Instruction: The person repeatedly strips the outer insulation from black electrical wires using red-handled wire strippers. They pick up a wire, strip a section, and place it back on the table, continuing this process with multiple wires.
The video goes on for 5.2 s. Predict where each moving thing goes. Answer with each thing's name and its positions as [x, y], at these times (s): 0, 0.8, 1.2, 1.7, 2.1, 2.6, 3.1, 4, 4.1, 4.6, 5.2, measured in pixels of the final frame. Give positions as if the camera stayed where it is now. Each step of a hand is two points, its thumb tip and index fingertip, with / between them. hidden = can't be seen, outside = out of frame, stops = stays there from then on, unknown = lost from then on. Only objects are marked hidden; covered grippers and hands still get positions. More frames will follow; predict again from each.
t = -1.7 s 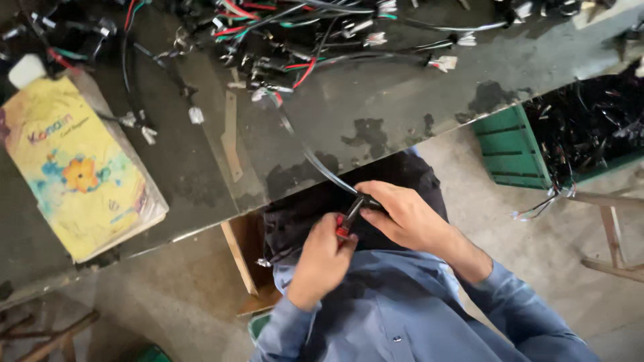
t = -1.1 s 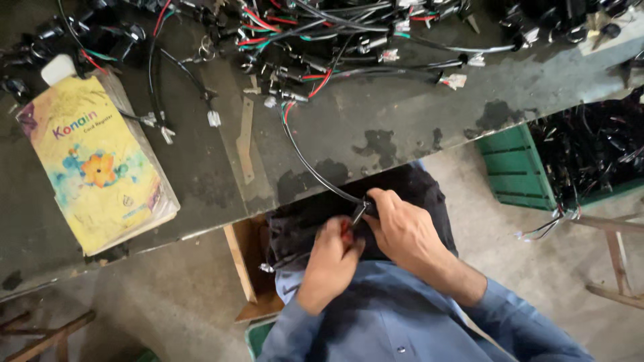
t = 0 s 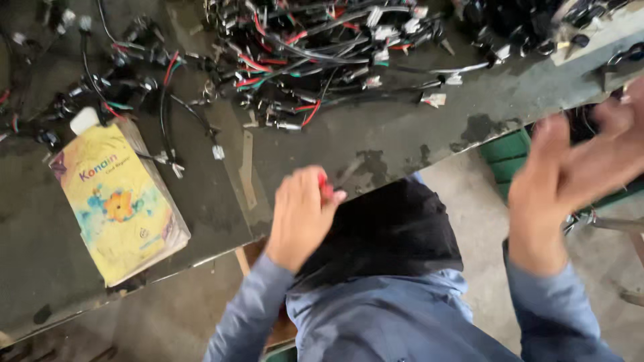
red-handled pliers: [328, 185] [319, 146] [319, 146] [319, 146] [319, 146] [319, 146] [319, 146] [319, 146] [319, 146] [323, 183] [368, 236]
black cable with key switch: hidden [352, 173] [387, 223] [326, 206] [316, 207] [299, 205] [300, 208] [301, 225] [304, 229] [376, 155] [334, 207]
left hand: [339, 197]/[319, 175] [356, 225]/[348, 235] [367, 245]/[375, 241] [328, 236]/[346, 247] [309, 225]/[332, 219] [343, 242]/[334, 229] [347, 244]/[337, 224] [351, 249]/[353, 237] [354, 245]/[357, 238] [331, 190]/[320, 183] [375, 244]/[370, 226]
right hand: [536, 120]/[599, 107] [417, 202]/[404, 189] [399, 206]/[389, 213] [362, 258]/[358, 235] [355, 264]/[355, 245] [350, 256]/[345, 229] [354, 244]/[352, 224] [356, 248]/[361, 250] [357, 252]/[358, 253] [390, 215]/[387, 202] [381, 242]/[373, 214]

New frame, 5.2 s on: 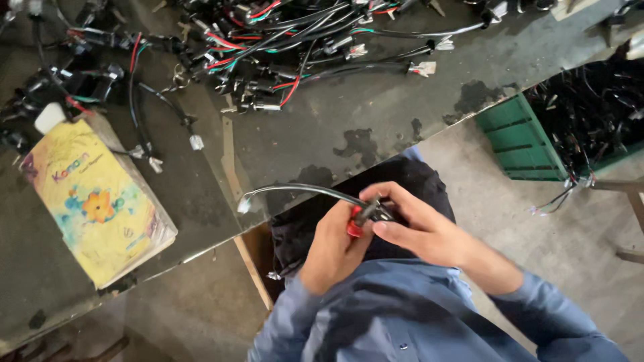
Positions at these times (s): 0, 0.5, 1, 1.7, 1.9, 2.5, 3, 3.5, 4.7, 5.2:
red-handled pliers: [360, 217] [349, 227] [352, 221] [339, 220] [325, 202] [277, 139] stops
black cable with key switch: [322, 190] [315, 180] [318, 179] [314, 173] [417, 122] [357, 148] hidden hidden hidden hidden
black cable with key switch: hidden hidden hidden hidden hidden hidden hidden [281, 62] [278, 233] [375, 229]
left hand: [368, 226]/[362, 207] [355, 235]/[344, 227] [364, 225]/[356, 215] [347, 223]/[332, 213] [334, 205]/[305, 169] [379, 251]/[386, 239] [276, 110]/[263, 93] [252, 118]/[251, 118] [279, 253]/[306, 248] [365, 240]/[369, 242]
right hand: [374, 224]/[364, 195] [361, 215]/[357, 196] [360, 220]/[363, 203] [366, 216]/[363, 208] [397, 187]/[379, 191] [388, 232]/[370, 237] [542, 86]/[566, 41] [369, 226]/[365, 212] [341, 248]/[336, 240] [434, 199]/[388, 209]

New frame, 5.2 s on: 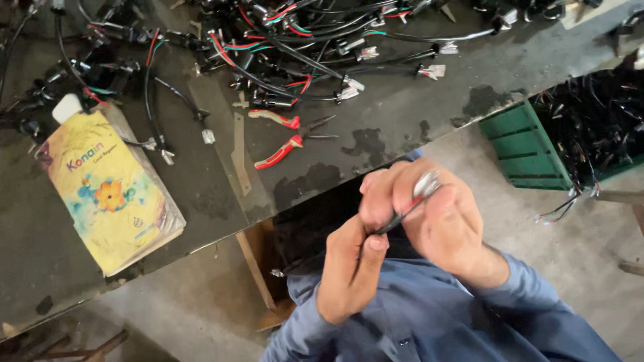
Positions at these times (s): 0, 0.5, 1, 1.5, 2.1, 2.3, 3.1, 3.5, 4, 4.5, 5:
red-handled pliers: [295, 134] [295, 134] [295, 134] [295, 134] [295, 134] [295, 134] [357, 225] [349, 229] [350, 230] [356, 221] [352, 243]
black cable with key switch: [387, 225] [295, 196] [302, 197] [295, 203] [292, 213] [299, 183] [312, 192] [319, 179] [320, 180] [321, 180] [304, 244]
left hand: [376, 237]/[378, 239] [321, 225]/[327, 220] [344, 229]/[333, 213] [359, 232]/[350, 202] [359, 243]/[358, 230] [362, 243]/[348, 199] [367, 235]/[361, 213] [352, 241]/[343, 230] [361, 241]/[348, 239] [364, 232]/[351, 221] [368, 232]/[356, 217]
right hand: [452, 195]/[403, 205] [355, 248]/[351, 226] [361, 241]/[356, 213] [359, 235]/[356, 212] [363, 241]/[369, 240] [390, 236]/[375, 231] [378, 235]/[363, 206] [363, 222]/[356, 203] [363, 224]/[358, 207] [374, 219]/[374, 197] [374, 278]/[389, 254]

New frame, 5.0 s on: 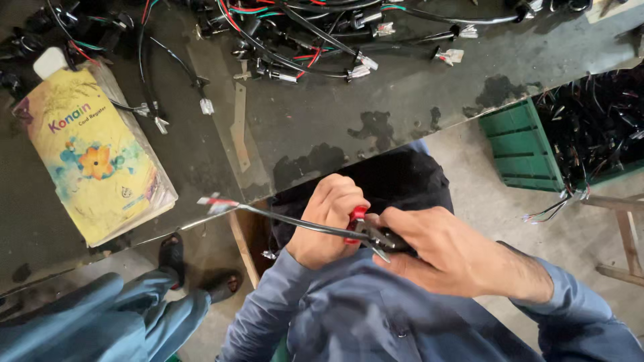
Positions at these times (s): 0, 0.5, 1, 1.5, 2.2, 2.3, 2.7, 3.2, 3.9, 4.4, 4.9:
red-handled pliers: [360, 225] [351, 211] [320, 92] [320, 92] [320, 92] [320, 92] [320, 92] [320, 92] [320, 92] [328, 103] [366, 201]
black cable with key switch: [307, 224] [315, 173] hidden hidden hidden hidden hidden hidden hidden hidden hidden
black cable with key switch: hidden hidden hidden [384, 193] [290, 184] [266, 203] [305, 170] [307, 168] [302, 184] [375, 101] [325, 169]
left hand: [372, 215]/[363, 199] [358, 221]/[345, 215] [262, 63]/[264, 28] [369, 207]/[370, 201] [297, 213]/[315, 213] [286, 210]/[307, 216] [339, 203]/[337, 191] [351, 206]/[339, 188] [357, 219]/[360, 208] [333, 113]/[318, 102] [376, 212]/[373, 192]
right hand: [378, 262]/[396, 239] [361, 209]/[374, 196] [417, 156]/[434, 137] [406, 172]/[398, 156] [345, 234]/[343, 221] [349, 228]/[347, 217] [360, 216]/[353, 197] [356, 217]/[352, 192] [367, 220]/[370, 218] [384, 170]/[389, 150] [377, 218]/[363, 186]

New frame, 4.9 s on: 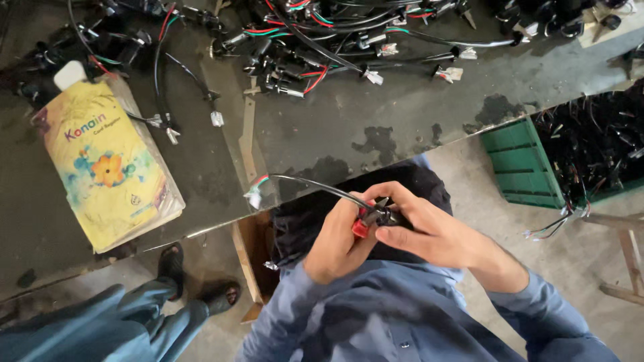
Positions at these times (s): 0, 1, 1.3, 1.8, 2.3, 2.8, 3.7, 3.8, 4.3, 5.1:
red-handled pliers: [366, 220] [350, 225] [354, 222] [352, 224] [310, 105] stops
black cable with key switch: [327, 188] [325, 175] [325, 182] [321, 178] hidden hidden hidden hidden hidden hidden
black cable with key switch: hidden hidden hidden hidden hidden outside [373, 219] [381, 221] [289, 211] [304, 211]
left hand: [377, 229]/[374, 209] [363, 236]/[352, 220] [370, 222]/[360, 206] [360, 235]/[349, 233] [307, 94]/[308, 58] [191, 31]/[189, 5] [372, 236]/[365, 225] [376, 245]/[364, 219] [290, 230]/[312, 229] [342, 223]/[334, 206]
right hand: [379, 235]/[364, 203] [374, 211]/[375, 186] [369, 230]/[376, 211] [357, 215]/[367, 200] [421, 168]/[449, 144] [375, 203]/[378, 185] [385, 199]/[370, 211] [407, 180]/[391, 187] [345, 241]/[350, 223] [354, 228]/[353, 205]

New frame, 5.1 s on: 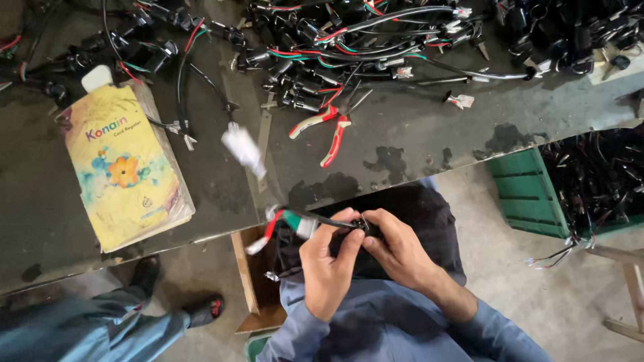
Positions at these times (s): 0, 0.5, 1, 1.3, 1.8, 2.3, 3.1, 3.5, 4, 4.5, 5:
red-handled pliers: [337, 117] [337, 117] [337, 117] [337, 117] [337, 117] [337, 117] [373, 232] [361, 233] [366, 233] [369, 240] [356, 219]
black cable with key switch: [317, 217] [311, 194] [326, 226] [316, 228] [312, 203] [383, 133] [332, 186] [339, 179] [334, 186] [311, 225] [513, 139]
left hand: [354, 233]/[347, 215] [348, 229]/[338, 205] [360, 239]/[348, 221] [371, 253]/[368, 226] [356, 254]/[363, 238] [355, 132]/[320, 91] [376, 246]/[369, 235] [365, 245]/[356, 234] [373, 247]/[362, 236] [375, 238]/[373, 221] [361, 227]/[346, 217]
right hand: [364, 240]/[365, 216] [359, 242]/[353, 227] [359, 248]/[358, 222] [362, 251]/[364, 230] [374, 252]/[369, 245] [382, 205]/[393, 182] [384, 236]/[372, 215] [380, 232]/[375, 214] [381, 231]/[384, 208] [390, 273]/[386, 252] [491, 158]/[497, 139]

